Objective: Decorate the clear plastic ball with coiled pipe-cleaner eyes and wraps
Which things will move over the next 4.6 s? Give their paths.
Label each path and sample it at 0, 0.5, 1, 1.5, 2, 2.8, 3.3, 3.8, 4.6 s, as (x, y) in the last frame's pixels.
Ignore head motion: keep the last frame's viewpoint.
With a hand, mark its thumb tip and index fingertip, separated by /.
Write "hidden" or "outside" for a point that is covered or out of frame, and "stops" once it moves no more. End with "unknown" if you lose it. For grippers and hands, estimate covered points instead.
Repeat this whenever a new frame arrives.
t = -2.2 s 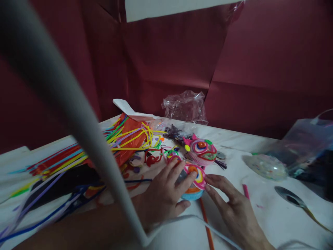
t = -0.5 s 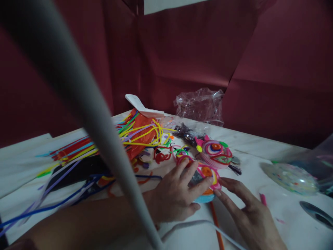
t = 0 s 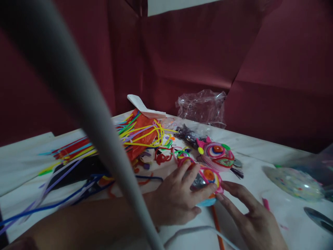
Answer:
pink decorated ball with coiled eyes: (218, 155) (216, 155) (225, 160) (225, 161) (223, 161) (206, 154) stops
left hand: (201, 211)/(217, 185) (204, 212)/(215, 188) (205, 213)/(217, 191) (205, 207)/(218, 189) (203, 203)/(217, 188) (202, 207)/(213, 187) (201, 209)/(213, 184) (198, 185)/(210, 177) (204, 167)/(220, 169)
right hand: (218, 195)/(216, 187) (220, 151)/(224, 142) (228, 165)/(231, 152) (229, 169)/(232, 153) (228, 167)/(230, 152) (217, 189)/(205, 176) (218, 188)/(204, 172) (218, 184)/(206, 176) (227, 187)/(221, 177)

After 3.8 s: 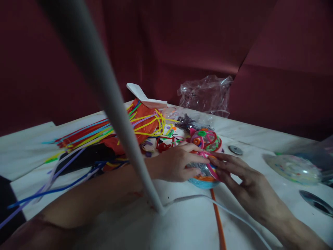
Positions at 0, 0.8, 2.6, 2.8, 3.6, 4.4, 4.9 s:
clear ball with blue and orange wraps and coiled eyes: (204, 171) (208, 170) (210, 175) (209, 175) (207, 175) (209, 174) (207, 179)
left hand: (199, 170)/(210, 163) (205, 154)/(220, 155) (210, 161)/(218, 158) (208, 160)/(217, 157) (210, 162)/(211, 144) (201, 158)/(196, 157) (196, 174)/(190, 171)
right hand: (218, 169)/(206, 162) (227, 171)/(221, 163) (226, 172)/(218, 165) (225, 173)/(217, 165) (223, 178)/(213, 162) (227, 188)/(221, 163) (225, 201)/(219, 177)

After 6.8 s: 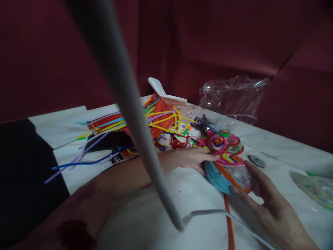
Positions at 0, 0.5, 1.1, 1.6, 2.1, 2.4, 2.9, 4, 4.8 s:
left hand: (225, 158)/(227, 160) (226, 162)/(224, 161) (220, 162)/(220, 162) (226, 158)/(224, 158) (229, 173)/(226, 154) (231, 173)/(236, 157) (228, 169)/(234, 157) (231, 172)/(237, 161) (236, 185)/(235, 164)
right hand: (236, 186)/(244, 162) (237, 187)/(245, 162) (233, 187)/(243, 162) (228, 186)/(236, 159) (225, 186)/(236, 161) (225, 187)/(235, 161) (241, 186)/(239, 163) (246, 183)/(237, 167) (245, 188)/(240, 168)

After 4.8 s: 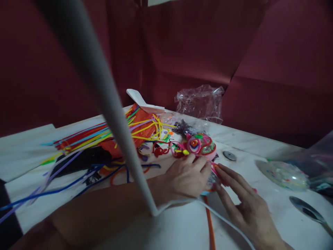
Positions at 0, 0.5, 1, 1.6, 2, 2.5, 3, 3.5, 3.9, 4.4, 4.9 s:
clear ball with blue and orange wraps and coiled eyes: (203, 178) (201, 176) (199, 173) (198, 176) (202, 180) (202, 178) (203, 178) (202, 178) (202, 177) (202, 178) (199, 174)
left hand: (212, 185)/(210, 164) (209, 187)/(207, 161) (199, 185)/(196, 162) (196, 193)/(197, 164) (197, 200)/(203, 171) (202, 197)/(204, 168) (200, 197)/(204, 168) (203, 195)/(205, 169) (201, 194)/(204, 166) (202, 196)/(204, 167) (197, 190)/(198, 159)
right hand: (219, 186)/(213, 168) (209, 190)/(215, 163) (222, 171)/(218, 178) (211, 179)/(214, 182) (207, 185)/(207, 163) (207, 183)/(206, 163) (218, 181)/(204, 165) (213, 184)/(204, 163) (212, 174)/(203, 162) (214, 174)/(203, 164) (209, 179)/(202, 165)

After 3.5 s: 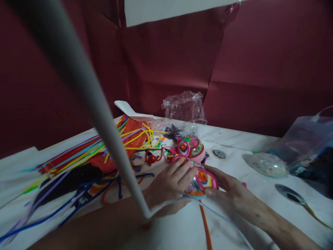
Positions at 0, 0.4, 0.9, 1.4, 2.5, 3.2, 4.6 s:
clear ball with blue and orange wraps and coiled eyes: (194, 181) (194, 180) (194, 181) (191, 177) (193, 182) (195, 189) (199, 197)
left hand: (196, 199)/(196, 171) (194, 198)/(194, 169) (195, 199)/(195, 170) (191, 194)/(189, 163) (194, 203)/(193, 171) (200, 214)/(202, 183) (212, 228)/(213, 200)
right hand: (203, 186)/(195, 165) (202, 176)/(193, 165) (203, 176)/(194, 167) (199, 181)/(193, 168) (203, 183)/(198, 169) (209, 182)/(204, 165) (202, 169)/(202, 173)

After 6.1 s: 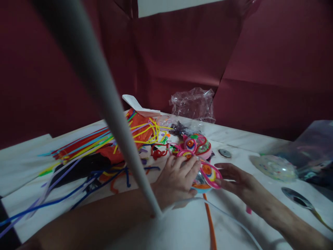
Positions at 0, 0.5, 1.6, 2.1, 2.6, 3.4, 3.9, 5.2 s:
clear ball with blue and orange wraps and coiled eyes: (200, 176) (196, 171) (199, 174) (197, 168) (204, 180) (206, 185) (205, 187) (232, 218)
left hand: (198, 190)/(199, 163) (198, 187)/(194, 157) (207, 189)/(199, 161) (193, 181)/(196, 155) (207, 193)/(209, 175) (211, 207)/(216, 188) (221, 215)/(221, 192) outside/(220, 179)
right hand: (213, 175)/(212, 171) (243, 198)/(245, 204) (240, 200)/(229, 175) unknown

